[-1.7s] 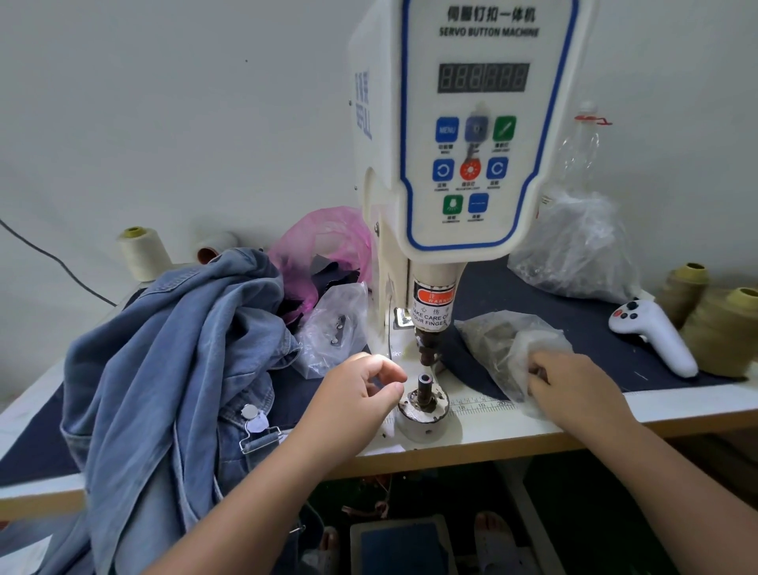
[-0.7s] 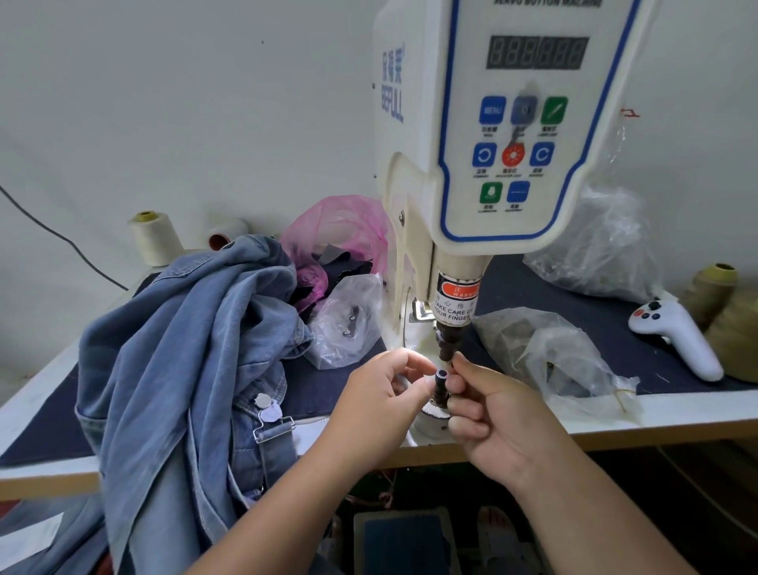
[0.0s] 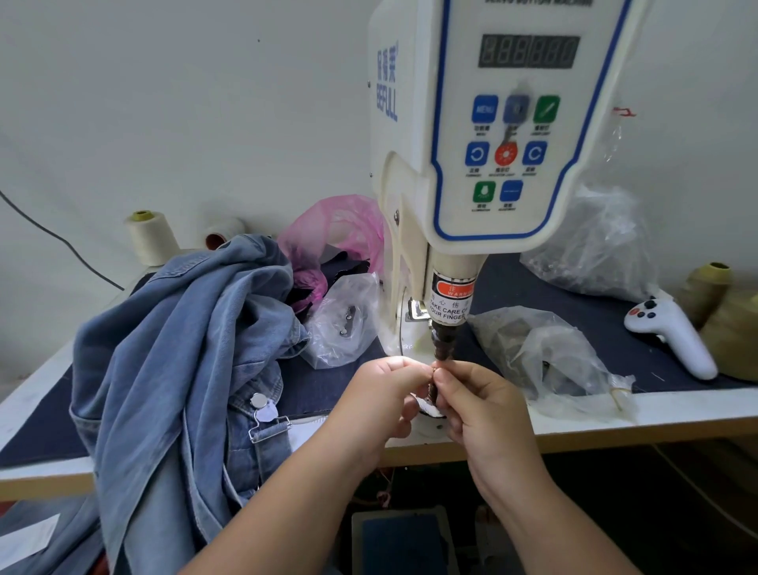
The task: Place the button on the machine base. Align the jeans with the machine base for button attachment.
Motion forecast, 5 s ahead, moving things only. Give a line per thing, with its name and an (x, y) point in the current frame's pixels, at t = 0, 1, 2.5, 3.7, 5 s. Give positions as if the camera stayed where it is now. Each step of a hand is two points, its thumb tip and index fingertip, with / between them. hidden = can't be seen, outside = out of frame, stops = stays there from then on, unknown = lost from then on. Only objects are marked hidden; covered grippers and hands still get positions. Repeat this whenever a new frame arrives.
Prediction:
blue denim jeans: (184, 379) (184, 379) (203, 390) (320, 407) outside
left hand: (437, 375)/(435, 387) (430, 365)/(438, 375) (278, 250)/(281, 244) (331, 422)/(336, 399) (488, 536)/(446, 513)
right hand: (434, 371)/(424, 366) (471, 398)/(461, 394) (464, 418)/(458, 412) (396, 330)/(399, 285) outside

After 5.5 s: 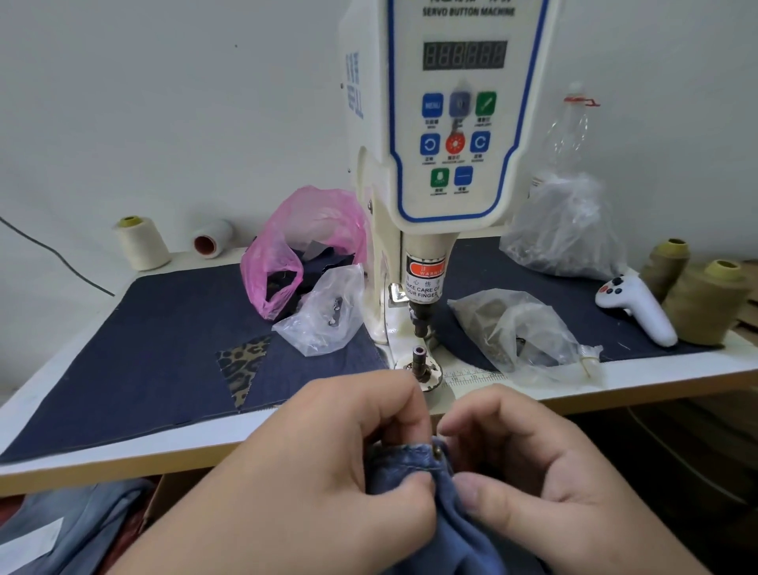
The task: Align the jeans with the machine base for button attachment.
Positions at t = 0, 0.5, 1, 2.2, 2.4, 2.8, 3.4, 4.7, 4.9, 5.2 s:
blue denim jeans: (438, 522) (414, 514) (469, 512) (443, 420) (457, 426) (442, 460) (465, 471) (397, 467) (391, 462) (394, 469)
left hand: (424, 482)/(421, 464) (418, 474)/(402, 435) (467, 513)/(438, 500) (434, 402)/(421, 397) (431, 425)/(425, 396) (428, 443)/(455, 387) (432, 516)/(447, 385) (354, 407)/(351, 367) (350, 385)/(336, 353) (334, 373)/(364, 319)
right hand: (467, 499)/(440, 440) (414, 478)/(412, 474) (530, 471)/(512, 457) (465, 342)/(441, 353) (463, 358)/(439, 362) (444, 461)/(409, 423) (451, 430)/(475, 403) (448, 474)/(456, 446) (445, 492)/(481, 435) (458, 471)/(448, 416)

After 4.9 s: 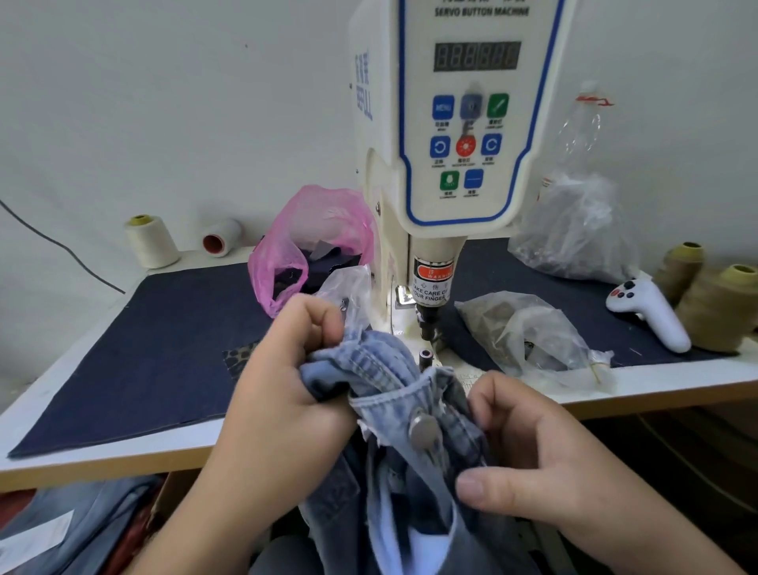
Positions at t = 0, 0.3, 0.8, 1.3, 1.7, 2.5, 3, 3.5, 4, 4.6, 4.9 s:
blue denim jeans: (397, 468) (400, 474) (406, 474) (445, 472) (414, 441) (421, 426) (421, 416) (448, 408) (431, 410) (425, 429) (424, 429)
left hand: (357, 389)/(343, 357) (341, 375)/(371, 322) (358, 397)/(380, 367) (465, 491)/(504, 429) (382, 424)/(426, 393) (407, 361)/(427, 362) (417, 352)/(408, 331) (446, 396)/(418, 400) (395, 360)/(386, 376) (409, 358)/(392, 376) (408, 357)/(392, 378)
right hand: (451, 501)/(488, 443) (464, 479)/(455, 422) (465, 496)/(419, 434) (477, 448)/(399, 422) (456, 421)/(423, 395) (462, 350)/(466, 330) (443, 351)/(461, 325) (437, 330)/(438, 298) (449, 337)/(463, 312) (457, 354)/(472, 333) (452, 353)/(468, 331)

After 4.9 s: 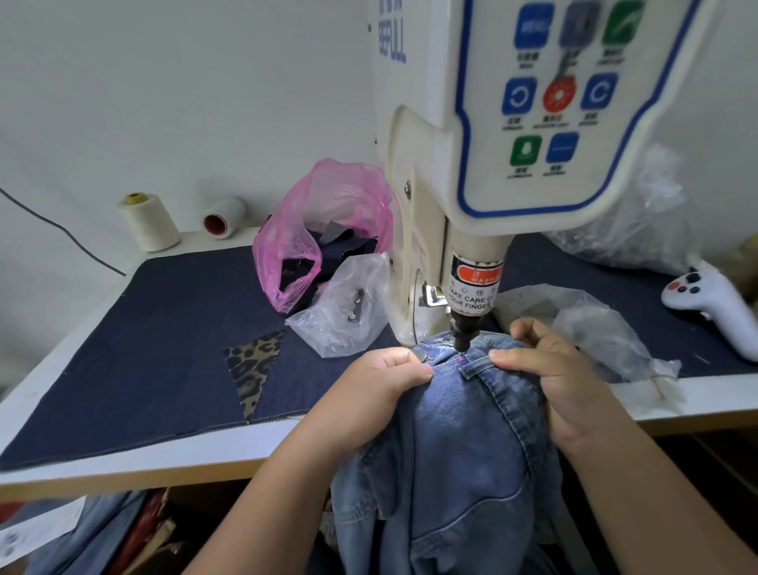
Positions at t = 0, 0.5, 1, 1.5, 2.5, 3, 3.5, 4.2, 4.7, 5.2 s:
left hand: (437, 368)/(419, 395) (434, 364)/(424, 388) (432, 366)/(430, 389) (428, 361)/(428, 389) (428, 362)/(429, 393) (430, 365)/(427, 389) (431, 365)/(425, 386) (431, 364)/(425, 388) (422, 364)/(427, 393) (420, 366)/(425, 388)

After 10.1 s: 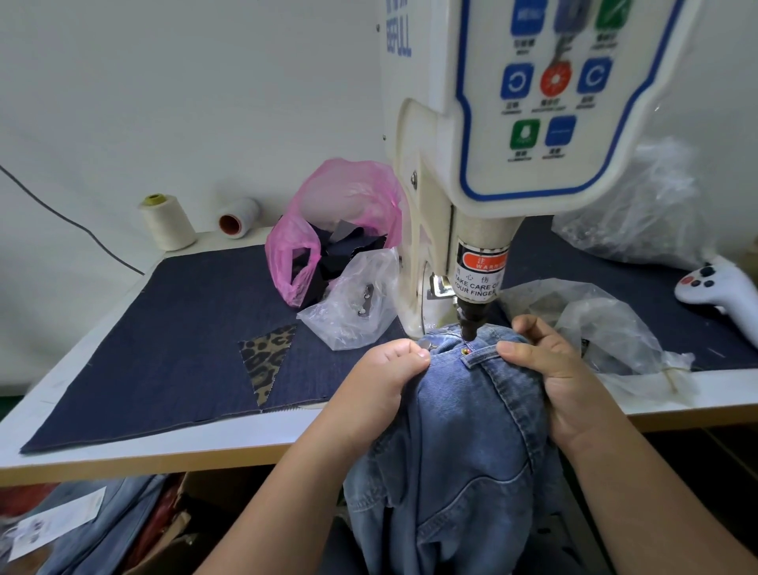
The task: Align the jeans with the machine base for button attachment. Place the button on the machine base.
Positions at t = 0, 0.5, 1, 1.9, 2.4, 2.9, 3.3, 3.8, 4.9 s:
blue denim jeans: (458, 451) (458, 462) (457, 501) (375, 492) (313, 453) (218, 338) (200, 369) stops
small brass button: (465, 350) (439, 394) (418, 377) (363, 333) hidden hidden hidden hidden hidden
left hand: (433, 356)/(424, 378) (417, 368)/(406, 377) (438, 477)/(456, 441) (355, 312)/(374, 341) (341, 416)/(332, 350) (184, 184)/(159, 160) (323, 284)/(318, 270) (357, 312)/(365, 304) (371, 292)/(381, 295)
right hand: (497, 353)/(515, 331) (478, 399)/(498, 356) (473, 454)/(487, 387) (389, 461)/(399, 374) (288, 268)/(304, 210) (330, 463)/(328, 392) (474, 423)/(464, 411) (587, 339)/(564, 340) (592, 346)/(593, 370)

